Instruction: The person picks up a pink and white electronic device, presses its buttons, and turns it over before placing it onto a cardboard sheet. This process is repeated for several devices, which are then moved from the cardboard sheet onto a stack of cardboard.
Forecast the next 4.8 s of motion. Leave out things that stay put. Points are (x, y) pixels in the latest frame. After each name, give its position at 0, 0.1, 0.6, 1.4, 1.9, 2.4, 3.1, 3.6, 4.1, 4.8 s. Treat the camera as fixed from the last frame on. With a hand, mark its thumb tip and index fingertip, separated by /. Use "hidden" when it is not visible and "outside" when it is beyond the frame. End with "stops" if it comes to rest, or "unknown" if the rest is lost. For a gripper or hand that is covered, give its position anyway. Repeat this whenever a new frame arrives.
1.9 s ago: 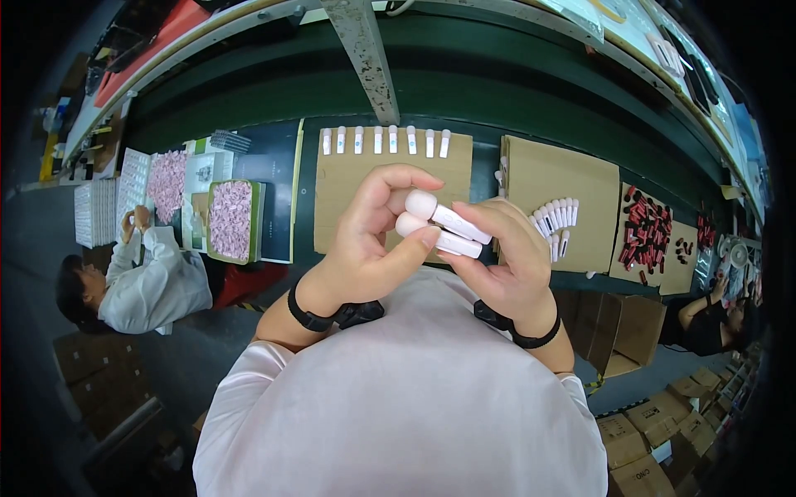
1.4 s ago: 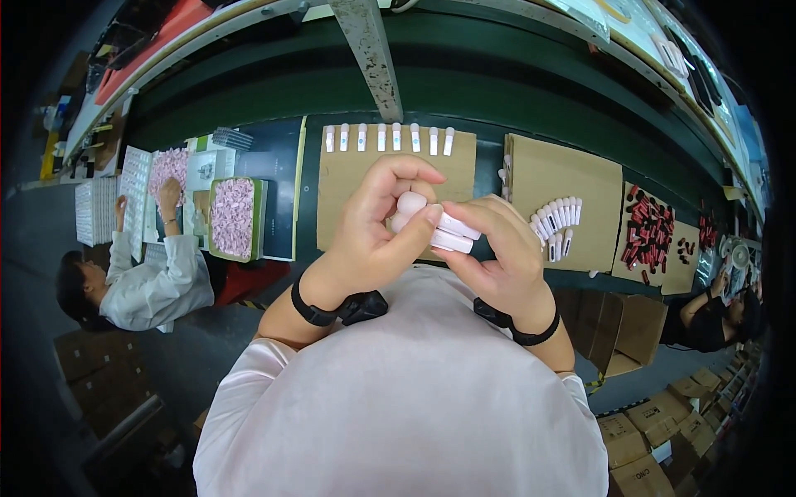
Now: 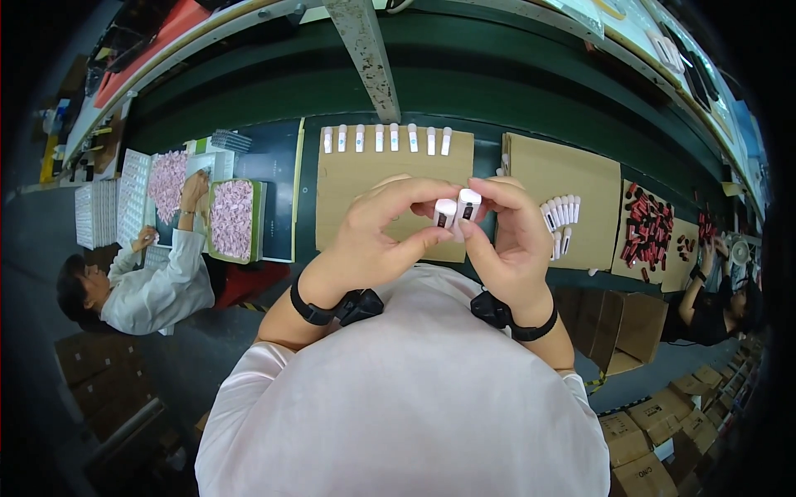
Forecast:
pink and white mini wand device: (468, 209) (466, 208) (457, 185) (461, 144) stops
pink and white mini wand device: (444, 216) (442, 216) (410, 217) (345, 193) (332, 179) (328, 163) stops
pink and white mini wand device: hidden hidden hidden hidden hidden (550, 246) (550, 246) (552, 248) (516, 225) (383, 226)
pink and white mini wand device: (557, 245) (557, 245) (557, 245) (557, 245) (557, 245) (557, 245) (557, 245) (559, 247) (525, 214) (448, 209)
pink and white mini wand device: (566, 240) (566, 240) (566, 240) (566, 240) (566, 240) (566, 240) (571, 244) (557, 256) (527, 232) (480, 216)
left hand: (444, 232)/(457, 190) (443, 232)/(456, 193) (409, 220)/(412, 207) (345, 209)/(342, 200) (334, 197)/(333, 192) (328, 186)/(330, 177) (400, 186)/(402, 181) (431, 191)/(433, 187) (478, 224)/(468, 221) (390, 236)/(391, 216)
right hand: (460, 226)/(472, 186) (459, 225)/(470, 186) (458, 192)/(462, 182) (466, 163)/(464, 154) (481, 210)/(478, 199) (498, 238)/(497, 228) (564, 247)/(571, 246) (542, 255)/(552, 256) (495, 234)/(509, 221) (447, 208)/(438, 208)

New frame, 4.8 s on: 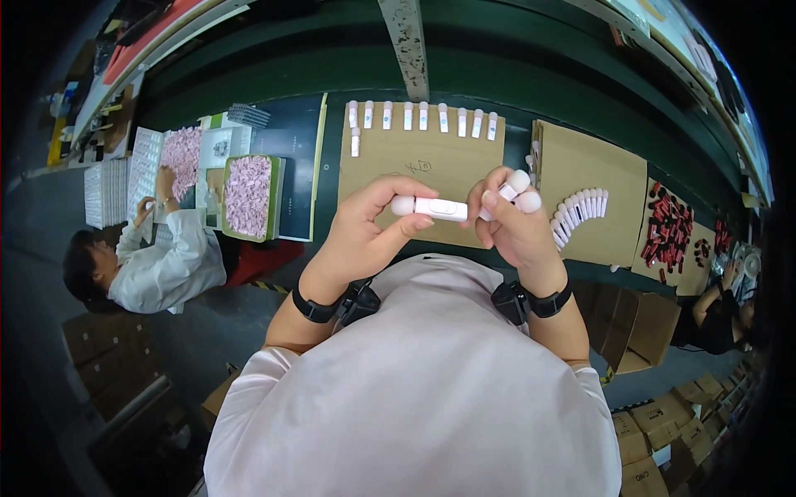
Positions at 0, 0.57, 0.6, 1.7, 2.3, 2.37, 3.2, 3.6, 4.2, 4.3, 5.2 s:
pink and white mini wand device: (430, 207) (440, 207) (442, 207) (450, 218) (374, 171) (367, 166) (372, 144) stops
pink and white mini wand device: (505, 194) (507, 209) (508, 211) (517, 234) (461, 201) (456, 202) (449, 189) (417, 184) (428, 196) (430, 193) (387, 159)
pink and white mini wand device: (526, 204) (515, 233) (516, 236) (519, 255) (489, 230) (490, 231) (486, 225) (461, 220) (469, 230) (474, 229) (469, 198)
left hand: (427, 218)/(429, 197) (421, 221)/(422, 191) (421, 222)/(422, 192) (449, 232)/(454, 206) (374, 181)/(377, 169) (367, 175)/(370, 162) (373, 163)/(375, 149) (417, 197)/(421, 184) (424, 214)/(424, 196) (424, 211)/(423, 196) (392, 173)/(392, 165)
right hand: (488, 192)/(477, 192) (463, 218)/(463, 202) (462, 220)/(464, 202) (469, 231)/(470, 213) (467, 217)/(467, 199) (466, 219)/(466, 203) (466, 215)/(467, 201) (440, 211)/(440, 191) (439, 216)/(442, 196) (443, 216)/(448, 197) (460, 210)/(466, 191)

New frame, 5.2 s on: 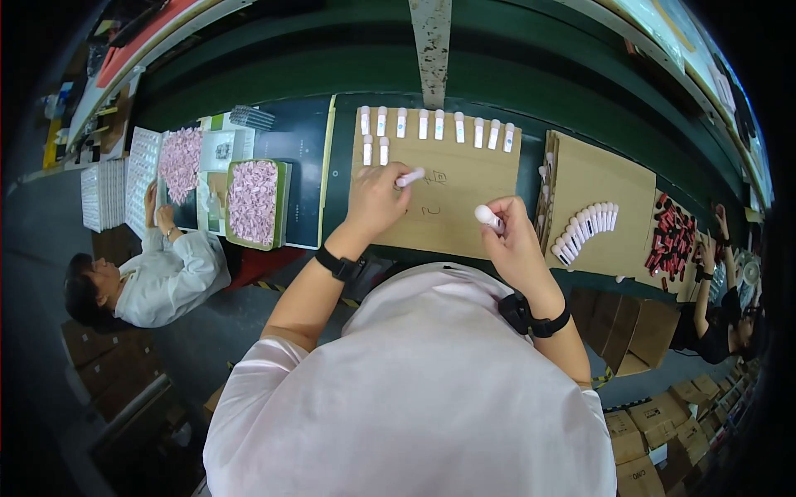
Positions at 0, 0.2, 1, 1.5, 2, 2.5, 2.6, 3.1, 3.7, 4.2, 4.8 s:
pink and white mini wand device: (409, 178) (395, 153) (408, 155) stops
pink and white mini wand device: (490, 219) (489, 217) (479, 210) (486, 233) (487, 257) (485, 256) (484, 258) (475, 249) (466, 228) (467, 230) (465, 222)
black button panel strip: hidden hidden hidden (502, 232) (500, 262) (501, 261) (498, 258) (488, 260) (482, 237) (482, 239) (480, 232)
left hand: (407, 185)/(408, 177) (393, 163)/(394, 155) (416, 174)/(418, 155) (471, 245)/(476, 212) (480, 276)/(484, 235) (479, 273)/(487, 235) (478, 271)/(488, 235) (472, 267)/(475, 227) (470, 247)/(467, 209) (475, 252)/(466, 214) (473, 242)/(462, 203)
right hand: (479, 227)/(484, 208) (482, 228)/(484, 214) (489, 217)/(479, 204) (490, 249)/(496, 218) (486, 274)/(513, 257) (484, 271)/(512, 251) (483, 274)/(511, 250) (484, 279)/(506, 248) (495, 255)/(496, 232) (499, 251)/(496, 237) (498, 247)/(494, 231)

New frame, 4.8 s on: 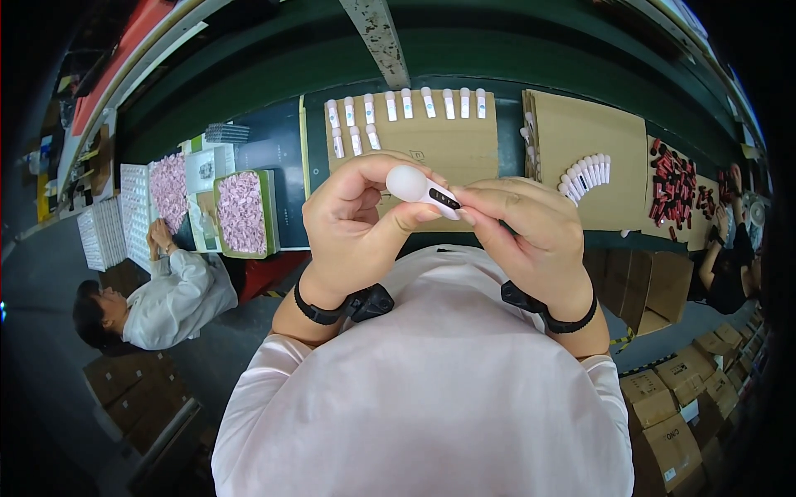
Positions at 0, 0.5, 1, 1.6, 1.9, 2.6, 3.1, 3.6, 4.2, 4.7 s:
pink and white mini wand device: (425, 191) (425, 188) (435, 193) (432, 192) (435, 191) (438, 196) (437, 194) (436, 189) (436, 183) (442, 181)
black button panel strip: (444, 199) (448, 191) (457, 188) (493, 190) (487, 202) (459, 199) (454, 196) (452, 196) (456, 189) (463, 184)
left hand: (436, 211)/(416, 171) (434, 206)/(414, 167) (442, 211)/(428, 174) (434, 216)/(419, 177) (432, 213)/(418, 174) (437, 216)/(422, 185) (435, 213)/(424, 183) (429, 201)/(422, 177) (432, 193)/(426, 173) (434, 190)/(428, 165)
right hand: (470, 213)/(460, 195) (474, 206)/(466, 192) (485, 193)/(487, 184) (519, 200)/(522, 191) (509, 213)/(516, 198) (483, 199)/(521, 170) (479, 199)/(517, 175) (481, 203)/(512, 191) (479, 196)/(502, 184) (453, 204)/(455, 174)

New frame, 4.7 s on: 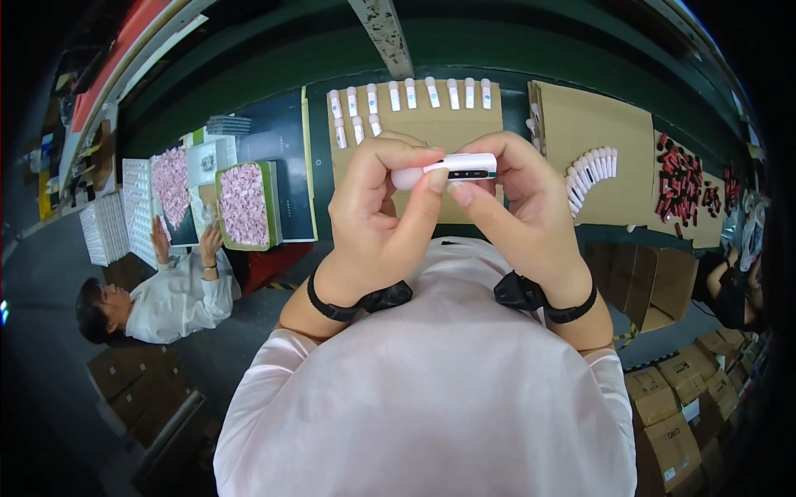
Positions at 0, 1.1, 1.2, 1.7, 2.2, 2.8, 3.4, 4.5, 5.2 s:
pink and white mini wand device: (445, 170) (446, 166) (454, 172) (461, 192) (465, 196) (402, 138) (399, 124) stops
black button panel strip: (468, 174) (461, 166) (467, 172) (473, 189) hidden hidden hidden hidden hidden
left hand: (437, 179)/(431, 154) (439, 179)/(428, 146) (445, 186)/(433, 148) (452, 204)/(443, 169) (452, 203)/(461, 174) (399, 193)/(396, 176) (389, 163)/(388, 140) (324, 145)/(317, 148) (342, 137)/(332, 140)
right hand: (457, 194)/(459, 163) (474, 187)/(470, 143) (475, 195)/(474, 149) (479, 206)/(478, 169) (477, 205)/(480, 177) (413, 152)/(409, 140) (407, 150)/(402, 141) (555, 224)/(558, 218) (545, 225)/(546, 219)

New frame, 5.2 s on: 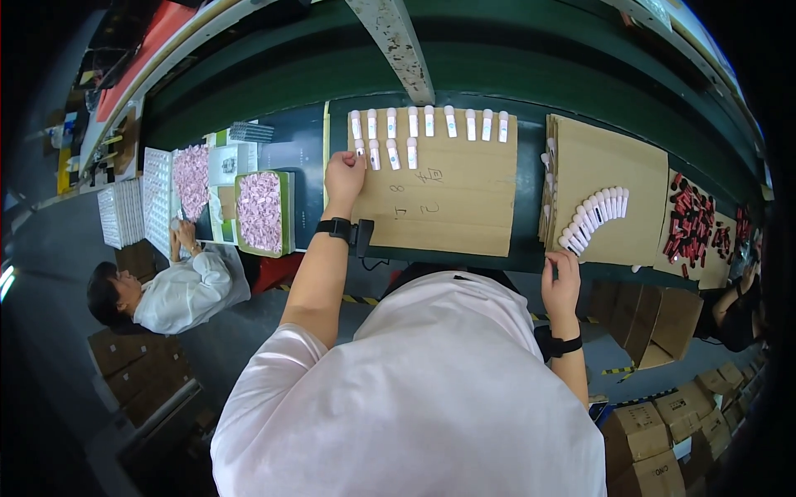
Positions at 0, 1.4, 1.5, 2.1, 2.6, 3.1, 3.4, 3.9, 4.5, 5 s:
pink and white mini wand device: (570, 247) (563, 246) (564, 249) (548, 261) (513, 271) (510, 267) (496, 251) (436, 162) (430, 157) (433, 150)
left hand: (362, 155)/(352, 157) (488, 191)/(487, 188) (493, 195)/(494, 191) (520, 263)/(534, 236) (500, 280)/(504, 250) (500, 275)/(506, 250) (485, 258)/(488, 235) (401, 251)/(398, 235) (369, 279)/(369, 270) (418, 413)/(422, 409)
right hand: (550, 262)/(551, 256) (564, 253)/(570, 248) (565, 256)/(570, 248) (550, 272)/(553, 249) (518, 285)/(535, 257) (516, 279)/(534, 256) (499, 260)/(505, 242) (440, 173)/(439, 164) (437, 181)/(434, 172) (475, 293)/(466, 290)

